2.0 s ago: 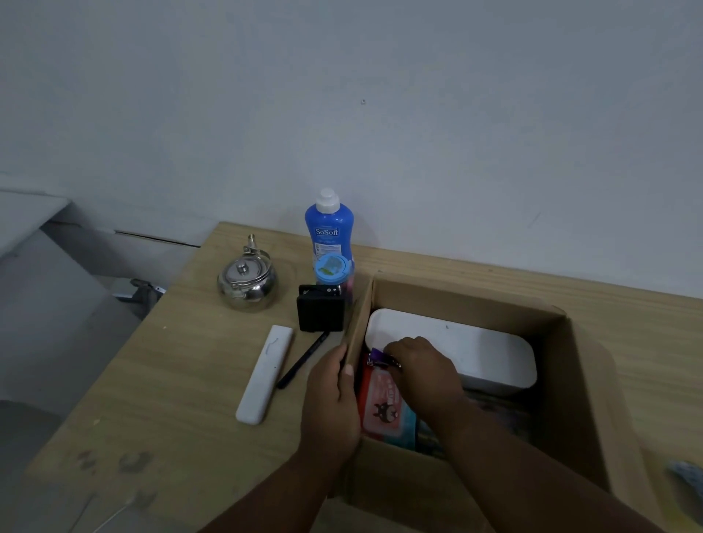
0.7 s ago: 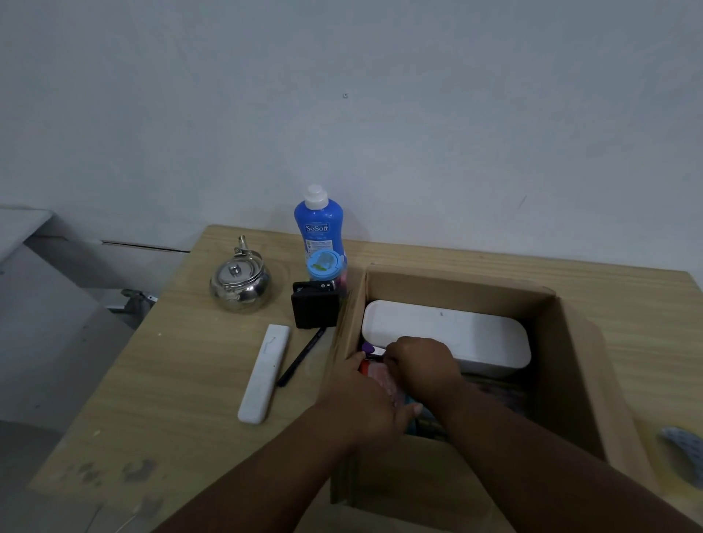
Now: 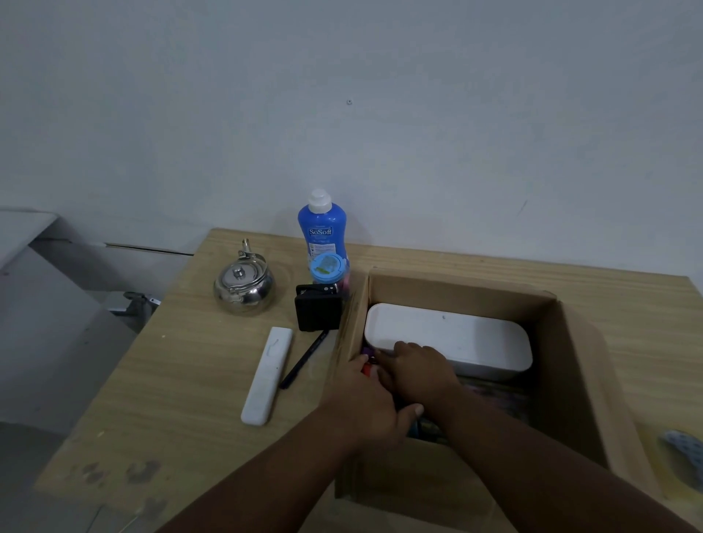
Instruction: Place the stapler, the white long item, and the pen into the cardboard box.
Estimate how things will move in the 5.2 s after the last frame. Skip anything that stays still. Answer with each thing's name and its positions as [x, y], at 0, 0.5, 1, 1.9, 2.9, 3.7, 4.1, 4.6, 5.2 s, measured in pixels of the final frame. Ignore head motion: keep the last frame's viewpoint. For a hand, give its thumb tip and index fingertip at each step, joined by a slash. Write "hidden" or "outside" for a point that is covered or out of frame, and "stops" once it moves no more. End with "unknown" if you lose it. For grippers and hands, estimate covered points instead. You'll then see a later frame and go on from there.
long white case: [268, 375] [268, 375] [268, 375] [268, 375] [273, 364] [341, 308] [433, 348] [467, 373] [464, 373]
left hand: [421, 402]/[394, 400] [417, 396]/[386, 406] [414, 392]/[396, 399] [402, 397]/[384, 416] [281, 392]/[262, 364] [330, 326]/[345, 298] [414, 355]/[413, 322] [406, 372]/[405, 371] [409, 366]/[409, 365]
right hand: [377, 362]/[374, 344] [374, 364]/[379, 360] [382, 361]/[393, 378] [403, 361]/[395, 366] [295, 380]/[325, 377] [354, 342]/[359, 299] [456, 365]/[450, 347] [483, 377]/[481, 358] [465, 376]/[475, 382]

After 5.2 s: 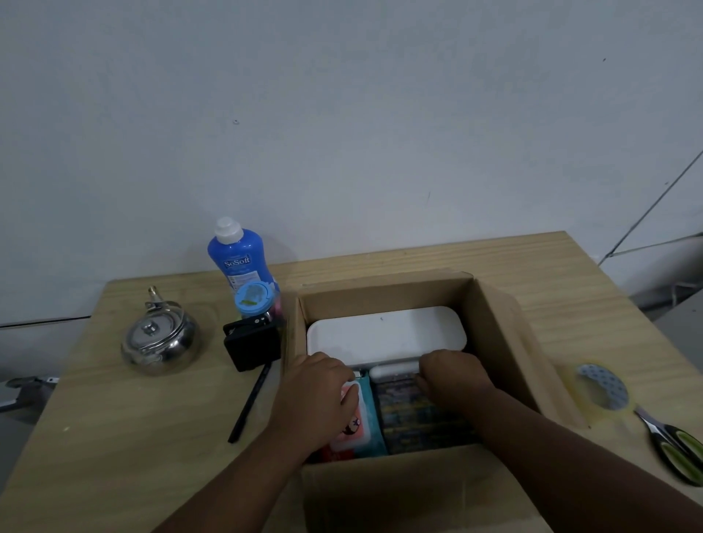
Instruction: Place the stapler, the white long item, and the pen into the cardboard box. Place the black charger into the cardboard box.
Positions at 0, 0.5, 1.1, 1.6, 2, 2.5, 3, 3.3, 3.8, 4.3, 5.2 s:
black pen: [250, 402] [250, 402] [252, 399] [232, 381] [316, 323] [361, 331] [344, 324] [341, 322] [348, 317] [352, 325] [352, 325]
left hand: [357, 381]/[358, 378] [262, 368]/[272, 353] [240, 424]/[238, 425] [212, 410]/[224, 398] [274, 348]/[287, 339] [306, 347]/[304, 334] [305, 345]/[310, 345] [304, 345]/[311, 344] [304, 345]/[311, 343] [302, 343]/[314, 335] [249, 362]/[225, 332]
right hand: [412, 370]/[423, 373] [308, 356]/[304, 337] [255, 422]/[291, 416] [264, 391]/[241, 337] [322, 336]/[317, 313] [373, 338]/[369, 328] [377, 345]/[363, 331] [359, 342]/[351, 323] [339, 355]/[336, 329] [333, 344]/[326, 329] [266, 403]/[289, 396]

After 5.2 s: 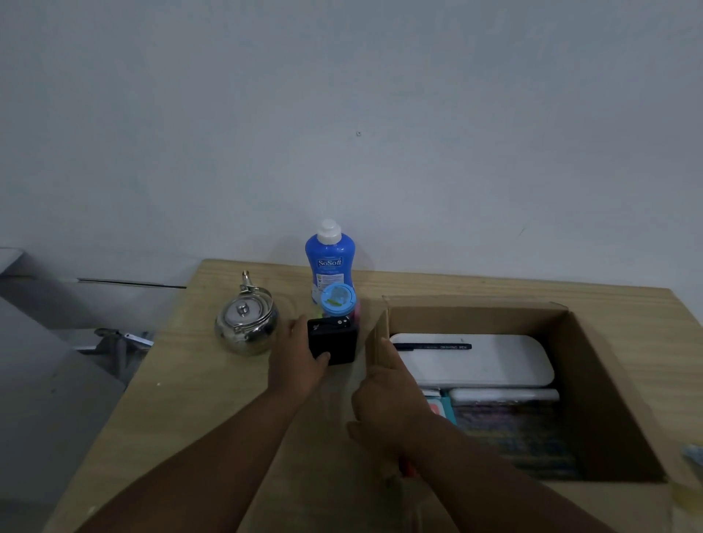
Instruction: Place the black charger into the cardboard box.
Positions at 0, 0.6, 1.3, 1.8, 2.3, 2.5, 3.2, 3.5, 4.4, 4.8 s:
black charger: [332, 341] [318, 357] [436, 351] [500, 427] [483, 436] [493, 439] [488, 440] stops
left hand: [327, 360]/[309, 326] [315, 360]/[302, 353] [417, 375]/[426, 335] [415, 393]/[407, 350] [436, 408]/[428, 403] [452, 432]/[429, 412] [444, 444]/[412, 421] [447, 445]/[421, 422] [438, 410]/[425, 408] [400, 384]/[386, 349]
right hand: [347, 404]/[368, 403] [347, 402]/[349, 406] [445, 337]/[427, 335] [500, 409]/[503, 416] [499, 416]/[491, 413] [488, 397]/[495, 412] [475, 449]/[483, 428] [475, 441]/[478, 422] [495, 405]/[501, 399] [449, 368]/[442, 335]

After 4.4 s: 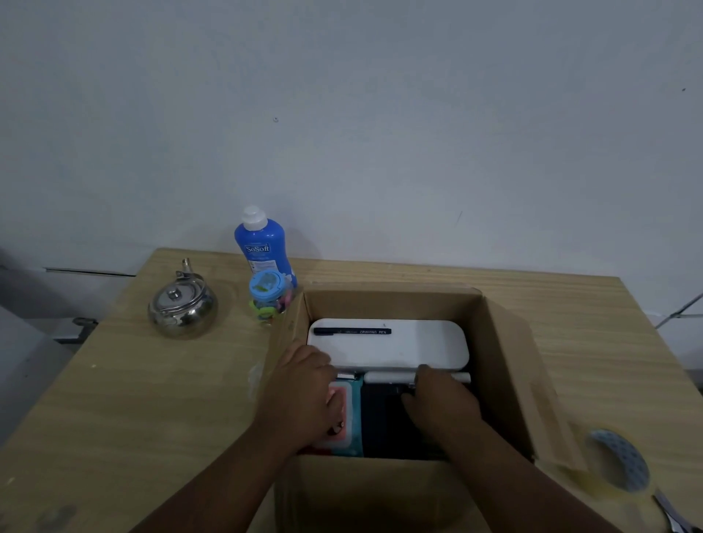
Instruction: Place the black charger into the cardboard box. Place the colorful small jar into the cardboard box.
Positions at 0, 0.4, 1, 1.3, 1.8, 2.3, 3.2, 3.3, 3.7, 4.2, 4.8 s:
black pen: [353, 331] [348, 330] [343, 316] [337, 317] [342, 331] stops
colorful small jar with blue lid: [270, 296] [270, 296] [270, 296] [270, 296] [270, 296] [270, 296] [253, 299] [238, 291] [249, 286] [427, 380] [444, 405]
left hand: [336, 391]/[330, 389] [301, 365]/[293, 331] [293, 354]/[295, 334] [292, 355]/[296, 333] [272, 360]/[284, 349] [190, 320]/[183, 300] [256, 309]/[243, 281] [240, 302]/[220, 275] [238, 274]/[234, 244] [397, 397]/[399, 384] [394, 435]/[401, 399]
right hand: [404, 388]/[413, 382] [362, 351]/[361, 319] [366, 320]/[367, 319] [341, 342]/[341, 325] [321, 344]/[316, 330] [234, 386]/[259, 376] [242, 359]/[252, 354] [240, 355]/[254, 335] [253, 334]/[295, 269] [401, 392]/[450, 356] [414, 414]/[469, 374]

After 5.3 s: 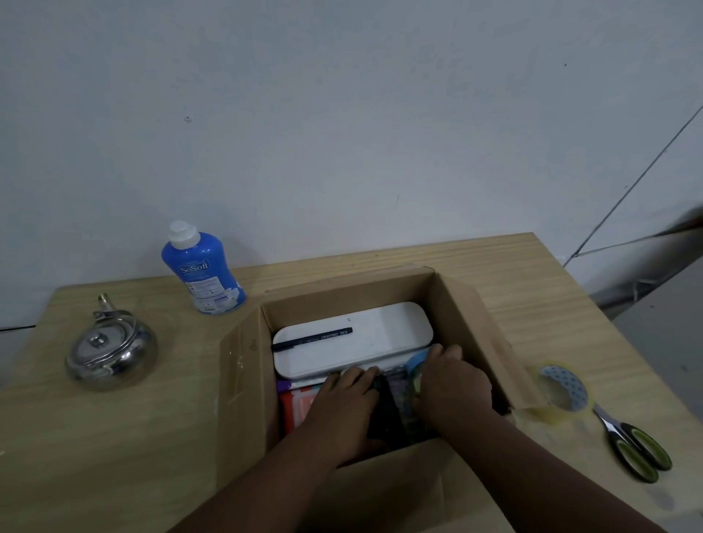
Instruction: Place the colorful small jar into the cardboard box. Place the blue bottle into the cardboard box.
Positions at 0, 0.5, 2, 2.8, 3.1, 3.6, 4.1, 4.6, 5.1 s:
colorful small jar with blue lid: [423, 377] [425, 384] [434, 392] stops
blue bottle with white cap: [201, 270] [201, 270] [204, 267] [174, 288] [153, 287] [282, 310] [376, 332] [366, 332] [372, 327]
left hand: [386, 436]/[379, 393] [389, 425]/[376, 405] [213, 267]/[166, 234] [182, 279]/[140, 257] [144, 272]/[101, 254] [254, 281]/[236, 279] [302, 353]/[283, 308] [348, 367]/[323, 313] [340, 330]/[324, 328]
right hand: [416, 383]/[438, 350] [403, 403]/[434, 346] [206, 393]/[232, 388] [205, 356]/[223, 296] [224, 332]/[258, 296] [337, 306]/[316, 306] [402, 294]/[414, 314] [385, 316]/[413, 287] [383, 350]/[387, 310]

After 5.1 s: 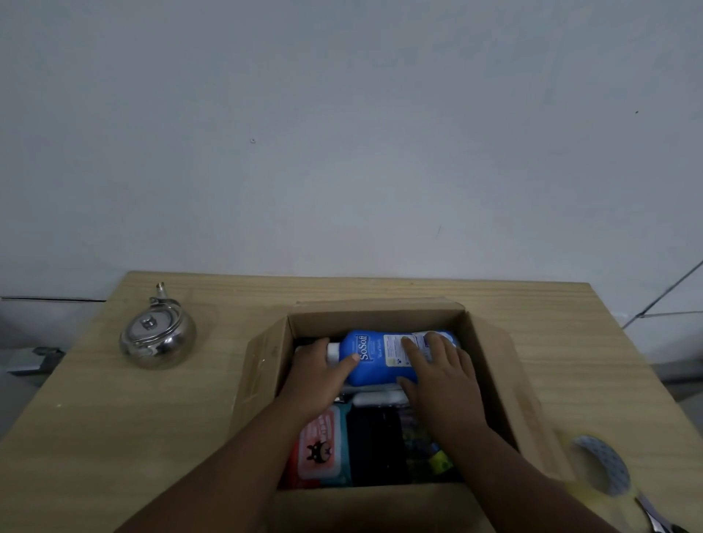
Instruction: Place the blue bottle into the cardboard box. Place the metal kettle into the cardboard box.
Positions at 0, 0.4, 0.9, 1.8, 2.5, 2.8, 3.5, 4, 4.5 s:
blue bottle with white cap: [392, 355] [389, 353] [398, 353] [427, 356] stops
metal kettle: [157, 334] [157, 334] [157, 334] [157, 334] [168, 330] [175, 333] [174, 328] [251, 326] [369, 343]
left hand: [357, 352]/[343, 347] [362, 375]/[343, 333] [361, 369]/[353, 329] [213, 359]/[218, 338] [133, 325]/[135, 331] [131, 324]/[137, 333] [112, 313]/[137, 323] [192, 314]/[209, 313] [333, 353]/[344, 322]
right hand: [399, 381]/[409, 340] [403, 395]/[413, 349] [418, 402]/[424, 352] [271, 374]/[271, 354] [176, 355]/[212, 331] [159, 317]/[170, 332] [143, 315]/[188, 314] [234, 340]/[243, 330] [366, 364]/[379, 343]

